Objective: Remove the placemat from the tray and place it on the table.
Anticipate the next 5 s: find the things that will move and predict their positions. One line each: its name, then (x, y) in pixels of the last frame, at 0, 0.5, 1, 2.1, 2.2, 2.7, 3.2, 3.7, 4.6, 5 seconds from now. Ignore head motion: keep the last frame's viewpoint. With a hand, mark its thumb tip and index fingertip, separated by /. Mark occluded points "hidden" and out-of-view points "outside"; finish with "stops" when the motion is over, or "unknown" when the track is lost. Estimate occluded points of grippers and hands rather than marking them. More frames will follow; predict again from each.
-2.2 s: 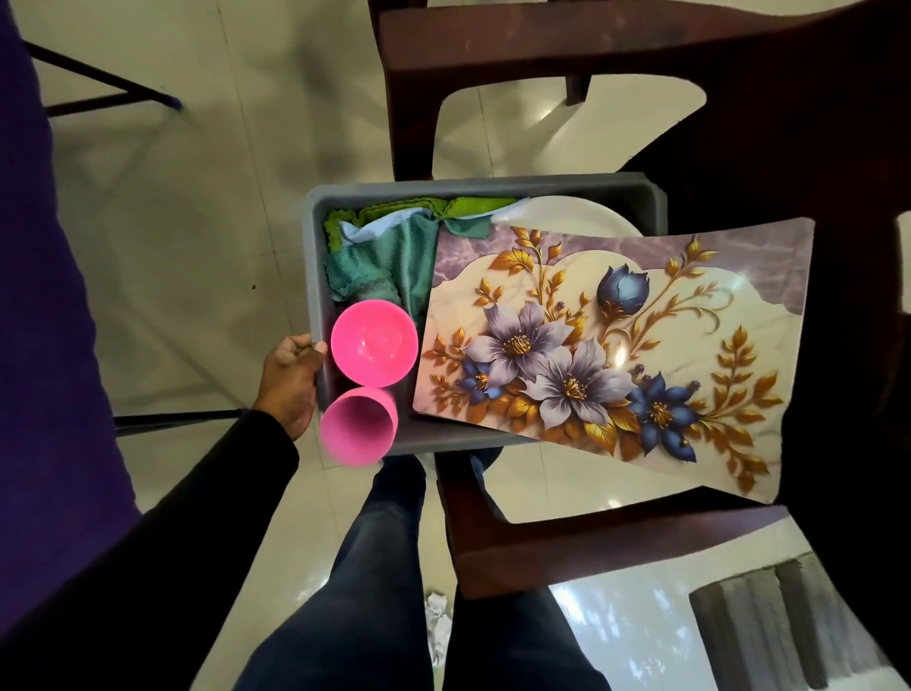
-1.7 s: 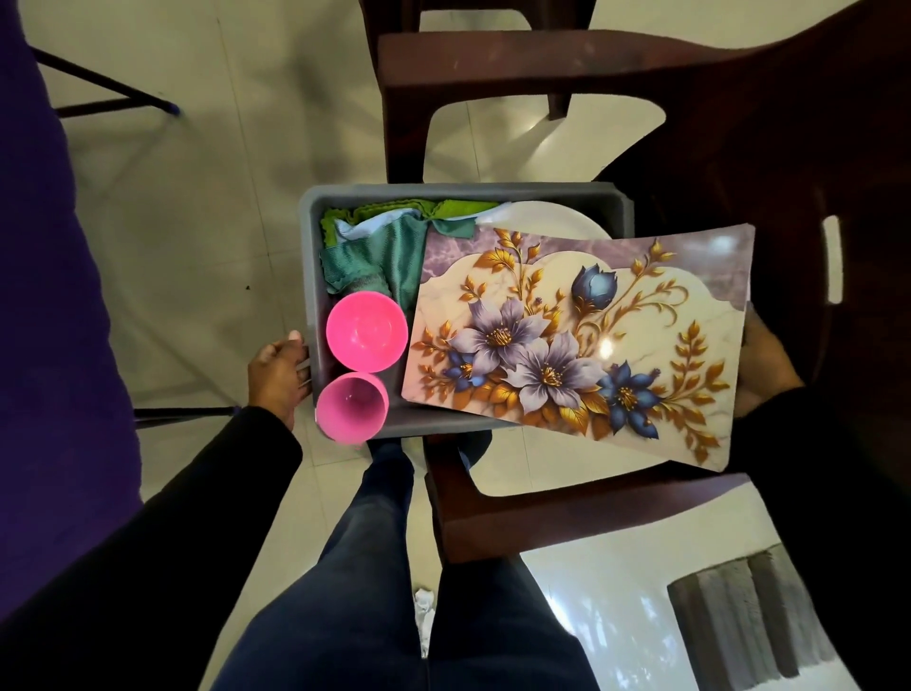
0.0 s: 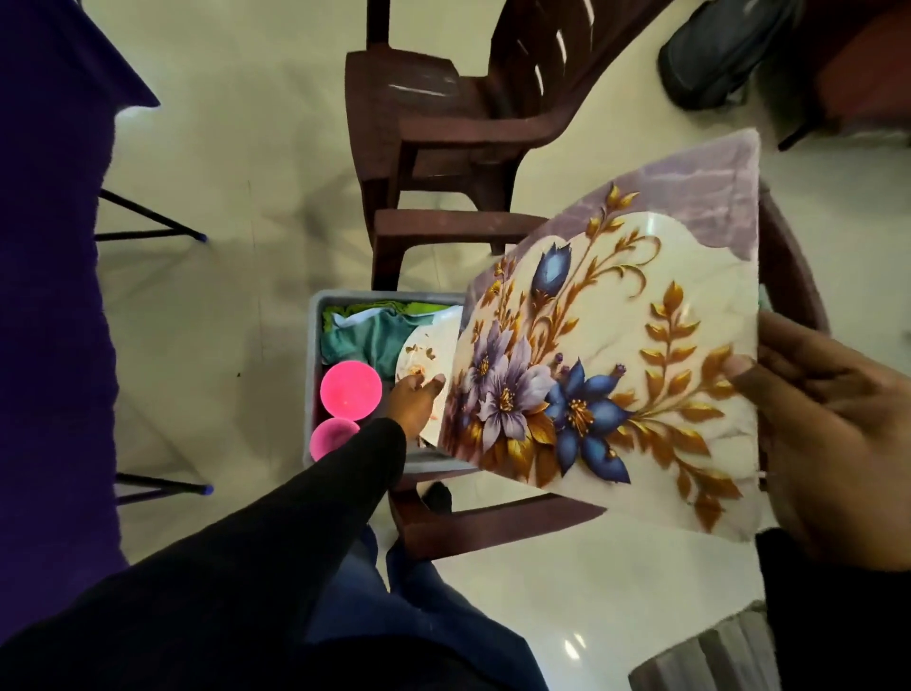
stack of floral placemats: (576, 356) (547, 351) (236, 355) outside outside outside outside outside outside outside
left hand: (442, 376)/(432, 395) (413, 395)/(424, 422) outside/(34, 468) outside outside outside outside outside outside outside

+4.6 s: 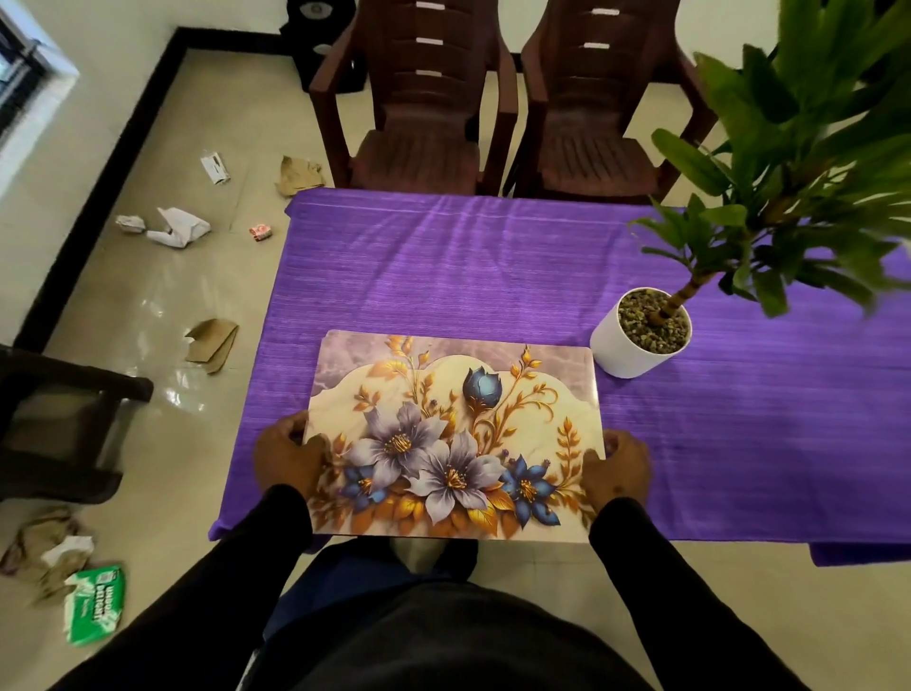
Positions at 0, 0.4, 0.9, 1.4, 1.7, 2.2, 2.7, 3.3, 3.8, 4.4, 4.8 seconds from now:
stack of floral placemats: (455, 433) (451, 437) (451, 439) (452, 441) (453, 443) (449, 445) (452, 442) (445, 435) (444, 434) (435, 433) (437, 432)
left hand: (318, 437)/(314, 423) (318, 432)/(304, 422) (306, 438)/(299, 422) (303, 445)/(305, 430) (306, 448)/(306, 435) (294, 433)/(297, 424) (307, 428)/(311, 419) (299, 427)/(311, 418) (305, 417)/(306, 412) (300, 419)/(292, 411) (302, 420)/(297, 414)
right hand: (588, 447)/(602, 440) (595, 449)/(604, 444) (597, 447)/(598, 438) (591, 452)/(596, 438) (590, 448)/(595, 433) (598, 463)/(596, 437) (602, 463)/(598, 446) (583, 457)/(591, 446) (587, 451)/(597, 441) (571, 447)/(580, 435) (573, 444)/(592, 431)

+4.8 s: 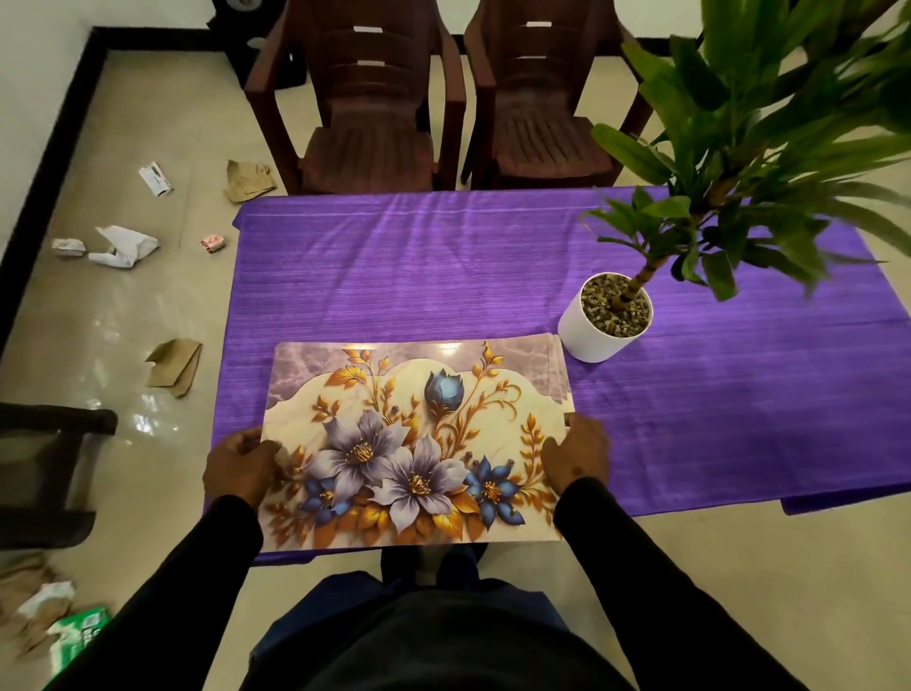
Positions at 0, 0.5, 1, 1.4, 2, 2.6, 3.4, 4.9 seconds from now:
stack of floral placemats: (416, 439) (422, 433) (422, 433) (422, 434) (423, 434) (425, 434) (428, 435) (688, 450)
left hand: (275, 444)/(270, 437) (287, 451)/(290, 445) (285, 446)/(287, 439) (285, 447)/(281, 435) (286, 448)/(286, 438) (284, 445)/(280, 434) (290, 453)/(285, 443) (505, 422)/(496, 432)
right hand: (551, 434)/(568, 419) (562, 427)/(574, 413) (558, 428)/(566, 399) (557, 426)/(565, 409) (538, 426)/(561, 423) (543, 427)/(575, 423) (539, 418)/(573, 413) (849, 437)/(848, 416)

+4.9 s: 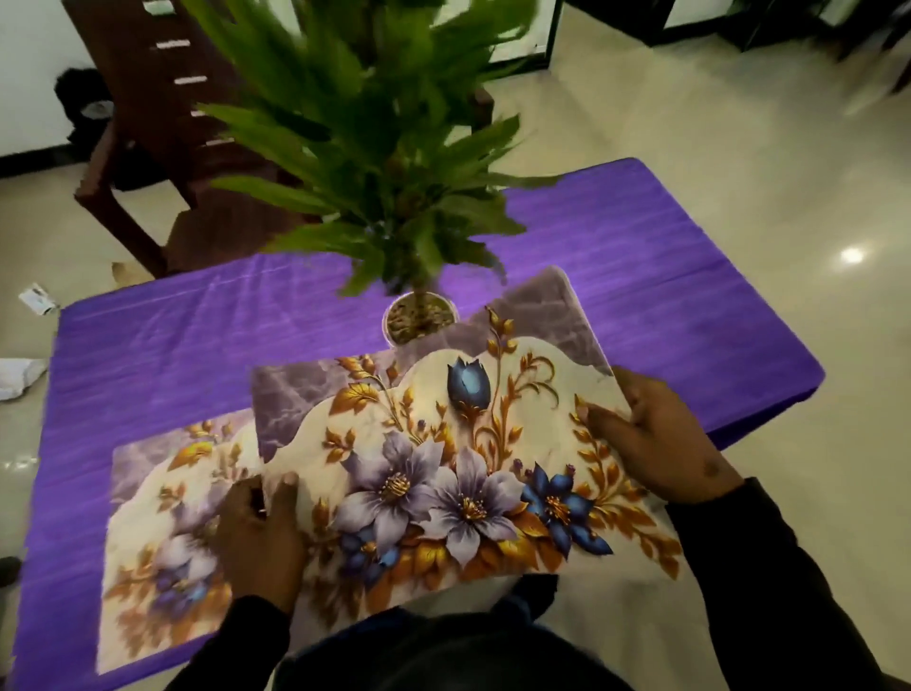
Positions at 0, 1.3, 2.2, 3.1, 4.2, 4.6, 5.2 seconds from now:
stack of floral placemats: (455, 456) (625, 372) (633, 360) (601, 386) (661, 319) (655, 315) (648, 329)
left hand: (289, 475)/(285, 488) (538, 413)/(497, 400) (539, 397)/(507, 395) (479, 428)/(476, 418) (617, 437)/(612, 452) (658, 424)/(667, 434) (687, 424)/(702, 422)
right hand: (580, 404)/(566, 385) (718, 333)/(732, 307) (720, 307)/(730, 296) (703, 322)/(712, 309) (759, 288)/(750, 282) (750, 293)/(744, 284) (730, 288)/(721, 282)

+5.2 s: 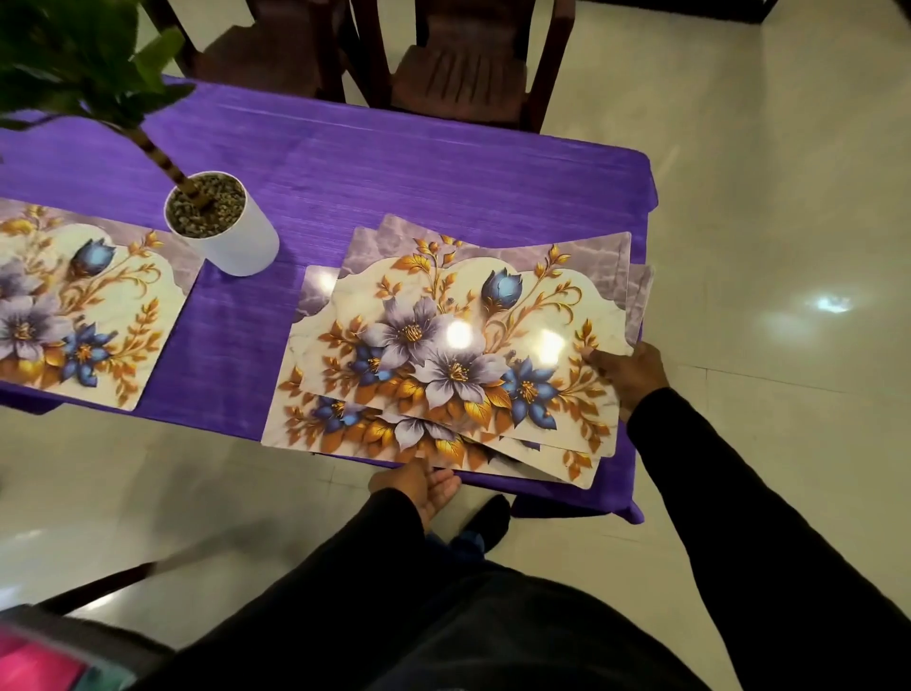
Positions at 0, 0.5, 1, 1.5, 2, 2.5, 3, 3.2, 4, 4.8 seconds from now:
stack of floral placemats: (467, 346) (471, 348) (469, 354) (460, 350) (458, 346) (458, 350) (456, 349) (429, 340) (427, 414) (412, 410)
floral placemat: (416, 399) (415, 398) (410, 403) (405, 397) (409, 394) (408, 395) (406, 394) (414, 343) stops
left hand: (428, 459)/(441, 467) (423, 462)/(433, 472) (311, 422)/(279, 419) (303, 406)/(264, 403) (307, 405)/(264, 402) (303, 402)/(259, 398) (303, 401)/(254, 395) (338, 396)/(282, 365) (290, 421)/(254, 417) (262, 378)/(259, 390)
right hand: (581, 353)/(587, 343) (583, 349)/(593, 341) (574, 372)/(589, 368) (563, 371)/(585, 374) (563, 364)/(587, 368) (562, 374)/(588, 377) (568, 370)/(581, 365) (542, 352)/(535, 342) (545, 414)/(564, 418) (527, 408)/(553, 411)

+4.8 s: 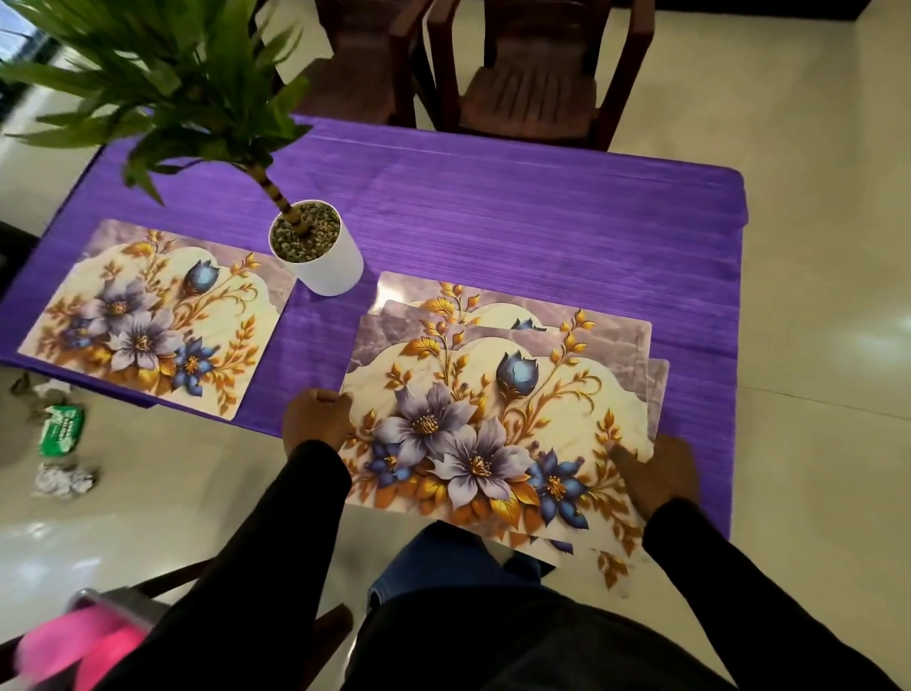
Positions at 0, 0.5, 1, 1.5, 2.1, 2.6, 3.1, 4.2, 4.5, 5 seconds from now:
stack of floral placemats: (491, 433) (488, 433) (480, 432) (476, 434) (480, 435) (505, 441) (518, 461) (523, 349) (585, 319) outside
left hand: (348, 395)/(344, 406) (344, 392)/(342, 409) (342, 392)/(335, 407) (344, 397)/(333, 407) (343, 400)/(337, 404) (359, 387)/(343, 383) (363, 406)/(346, 377) (379, 366)/(355, 347) (448, 348)/(428, 327) (767, 306)/(726, 289)
right hand: (612, 439)/(638, 443) (609, 434)/(634, 437) (601, 441)/(619, 444) (601, 445)/(617, 444) (601, 442)/(609, 435) (642, 436)/(635, 422) (653, 455)/(646, 443) (659, 402)/(689, 380) (693, 384)/(703, 379) outside

